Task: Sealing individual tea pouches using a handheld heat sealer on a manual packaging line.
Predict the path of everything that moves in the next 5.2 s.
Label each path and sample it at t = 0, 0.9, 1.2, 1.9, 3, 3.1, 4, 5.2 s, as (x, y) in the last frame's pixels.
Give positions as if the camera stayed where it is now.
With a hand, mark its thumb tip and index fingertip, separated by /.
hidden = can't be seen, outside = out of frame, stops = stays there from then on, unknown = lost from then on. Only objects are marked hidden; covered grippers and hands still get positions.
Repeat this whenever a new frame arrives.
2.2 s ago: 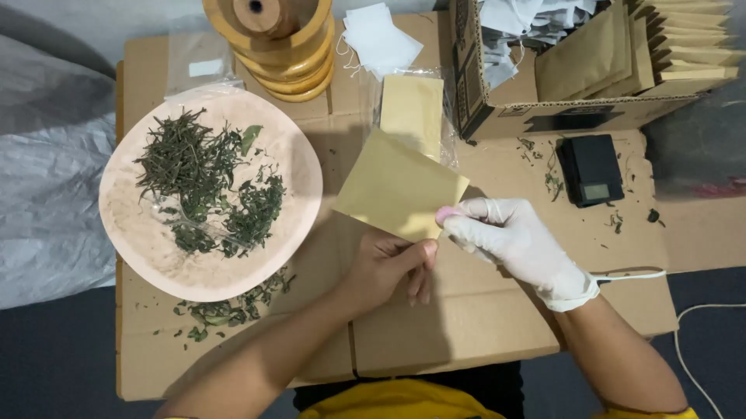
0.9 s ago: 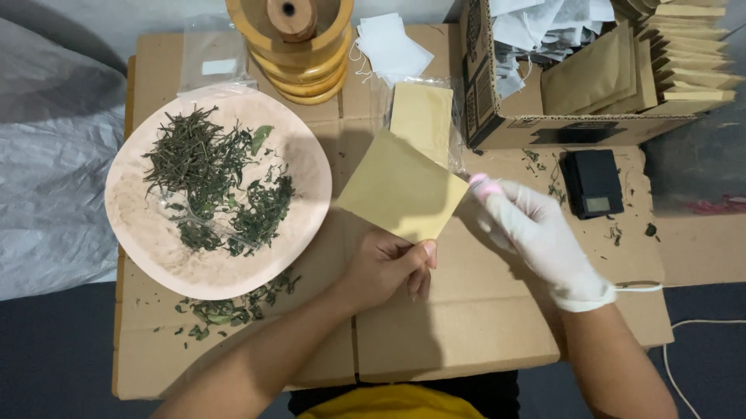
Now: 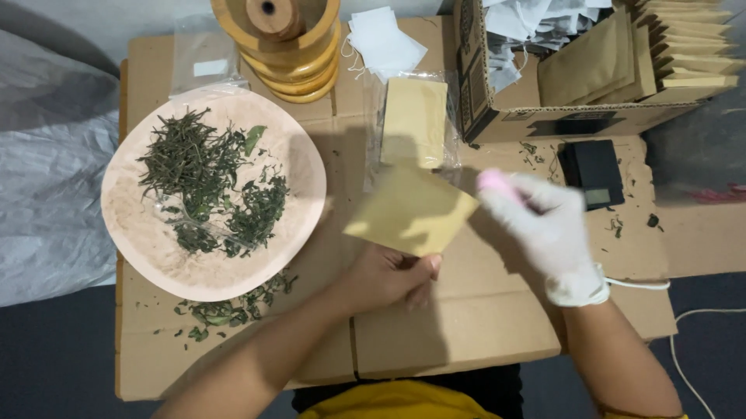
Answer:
pink handheld heat sealer: (499, 189) (474, 213) (486, 198) (476, 200) (479, 226) (478, 223) (457, 225) (494, 231)
kraft paper pouch: (411, 211) (408, 193) (408, 190) (393, 184) (390, 196) (390, 192) (385, 205) (414, 217)
left hand: (438, 262)/(435, 283) (439, 252)/(434, 280) (437, 253)/(433, 281) (427, 239)/(422, 271) (427, 229)/(440, 228) (424, 231)/(437, 230) (361, 183)/(354, 183) (409, 229)/(404, 195)
right hand: (476, 185)/(477, 187) (449, 222)/(457, 229) (468, 204)/(473, 201) (472, 210)/(463, 215) (439, 221)/(444, 192) (439, 223)/(443, 194) (417, 244)/(432, 189) (457, 221)/(454, 217)

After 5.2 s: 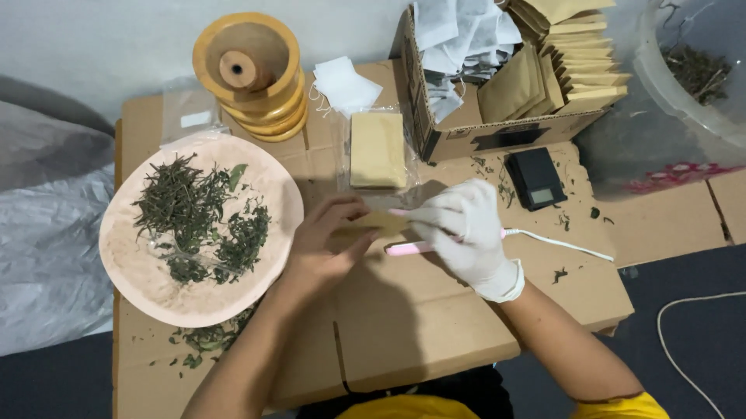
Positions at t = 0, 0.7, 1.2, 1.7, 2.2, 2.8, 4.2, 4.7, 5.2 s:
kraft paper pouch: (375, 225) (422, 231) (553, 54) (525, 63) (520, 81) (523, 77) (511, 87) stops
left hand: (373, 236)/(366, 207) (424, 238)/(430, 202) (487, 110)/(493, 93) (489, 101)/(490, 114) (475, 110)/(478, 98) (486, 114)/(491, 105) (369, 201)/(376, 194) (361, 201)/(365, 188) (357, 198)/(367, 168)
right hand: (411, 224)/(408, 220) (448, 236)/(449, 214) (610, 15)/(607, 12) (558, 19)/(569, 34) (536, 46)/(550, 57) (527, 72)/(535, 25) (386, 205)/(394, 196) (390, 194)/(393, 185) (389, 189)/(386, 174)

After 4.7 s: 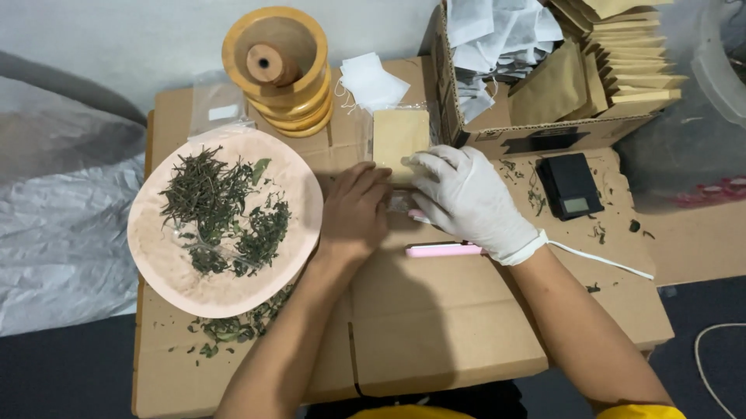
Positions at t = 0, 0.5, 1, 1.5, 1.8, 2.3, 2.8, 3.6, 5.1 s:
kraft paper pouch: (401, 143) (401, 145) (400, 186) (391, 198) (397, 190) (401, 197) (399, 201) (395, 228) (388, 196)
left hand: (381, 201)/(386, 188) (378, 198)/(389, 168) (406, 199)/(402, 187) (407, 205)/(398, 198) (402, 194)/(385, 193) (385, 198)/(399, 186) (397, 202)/(399, 195) (409, 235)/(418, 199) (392, 198)/(392, 157)
right hand: (412, 196)/(416, 187) (411, 191)/(409, 175) (420, 199)/(419, 198) (442, 199)/(437, 178) (443, 197)/(438, 176) (437, 191)/(428, 178) (418, 202)/(420, 192) (411, 235)/(417, 231) (396, 231)/(403, 223)

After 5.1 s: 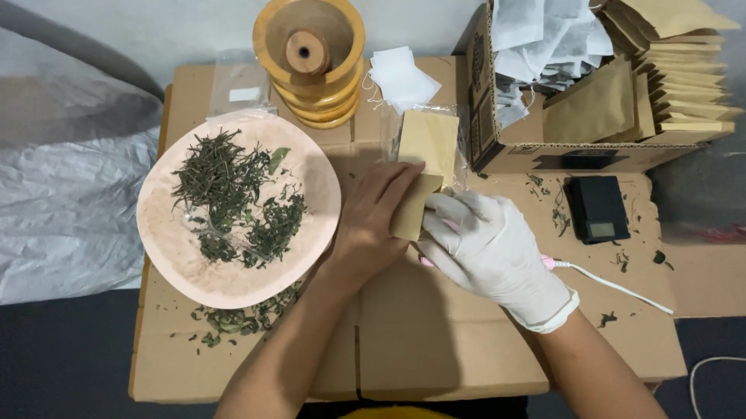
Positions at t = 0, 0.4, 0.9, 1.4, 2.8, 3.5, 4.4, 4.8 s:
kraft paper pouch: (413, 205) (406, 208) (395, 202) (411, 212) (417, 224) (407, 210) (416, 220) (417, 222)
left hand: (415, 206)/(421, 164) (441, 237)/(437, 183) (444, 232)/(444, 202) (412, 205)/(420, 171) (434, 226)/(441, 198) (398, 217)/(420, 171) (401, 210)/(436, 188) (394, 212)/(432, 192)
right hand: (417, 242)/(424, 234) (419, 264)/(433, 246) (408, 263)/(434, 257) (419, 275)/(441, 255) (423, 276)/(457, 265) (422, 260)/(423, 243) (425, 284)/(446, 259) (416, 271)/(434, 257)

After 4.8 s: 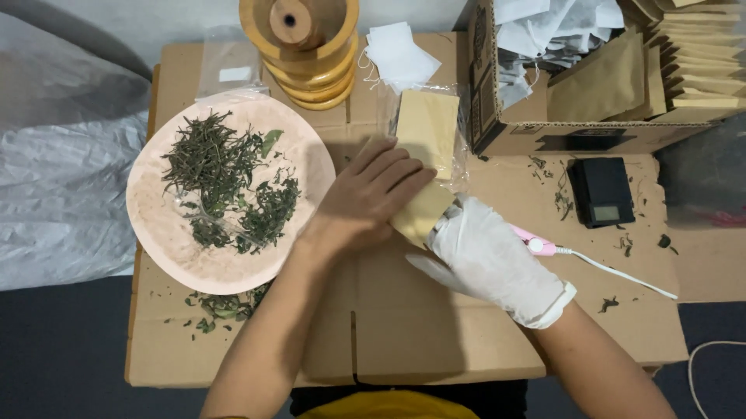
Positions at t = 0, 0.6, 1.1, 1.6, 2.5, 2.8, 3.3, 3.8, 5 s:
pink handheld heat sealer: (501, 234) (501, 234) (501, 234) (501, 234) (501, 234) (475, 235) (491, 180) (453, 204) (456, 201)
kraft paper pouch: (415, 205) (408, 203) (438, 240) (464, 307) (437, 295) stops
white filled tea bag: hidden hidden hidden hidden (423, 182) (402, 175) (415, 186) (419, 219) (415, 204)
left hand: (391, 194)/(430, 173) (387, 212)/(419, 174) (431, 258)/(452, 217) (472, 353)/(486, 276) (422, 183)/(424, 175) (399, 161)/(411, 166) (417, 183)/(425, 173) (430, 210)/(435, 201) (429, 212)/(432, 176)
right hand: (414, 255)/(432, 241) (468, 218)/(457, 196) (553, 18)/outside outside (470, 207)/(474, 175) (463, 249)/(480, 206) (501, 188)/(491, 165) (445, 220)/(461, 196) (448, 212)/(467, 203)

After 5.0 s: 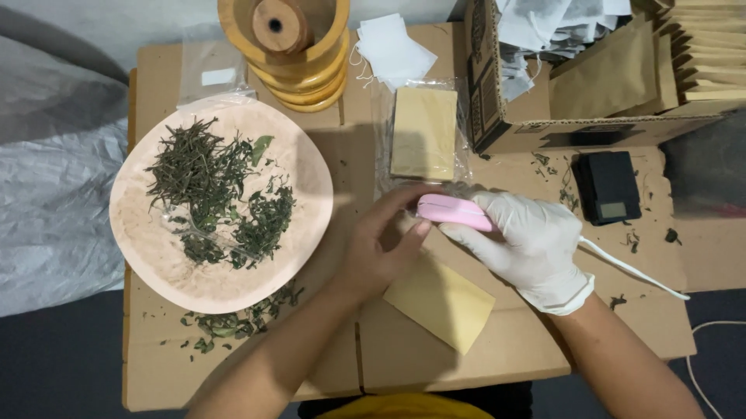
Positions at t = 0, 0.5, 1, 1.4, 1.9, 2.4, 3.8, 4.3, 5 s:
pink handheld heat sealer: (462, 214) (460, 227) (465, 232) (470, 234) (467, 238) (455, 239) (471, 240) stops
white filled tea bag: (417, 214) (421, 227) (424, 239) (427, 249) (426, 254) hidden (430, 253) (431, 254) (446, 254)
left hand: (432, 222)/(434, 184) (443, 240)/(439, 212) (453, 244)/(448, 220) (462, 257)/(457, 213) (469, 255)/(464, 224) (463, 253)/(457, 229) (457, 252)/(457, 234) (453, 248)/(441, 259) (451, 246)/(436, 261)
right hand: (451, 220)/(470, 210) (444, 236)/(463, 218) (477, 209)/(491, 240) (485, 204)/(497, 240) (480, 211)/(494, 242) (464, 214)/(481, 238) (469, 213)/(497, 244) (471, 212)/(496, 243) (476, 209)/(499, 244)

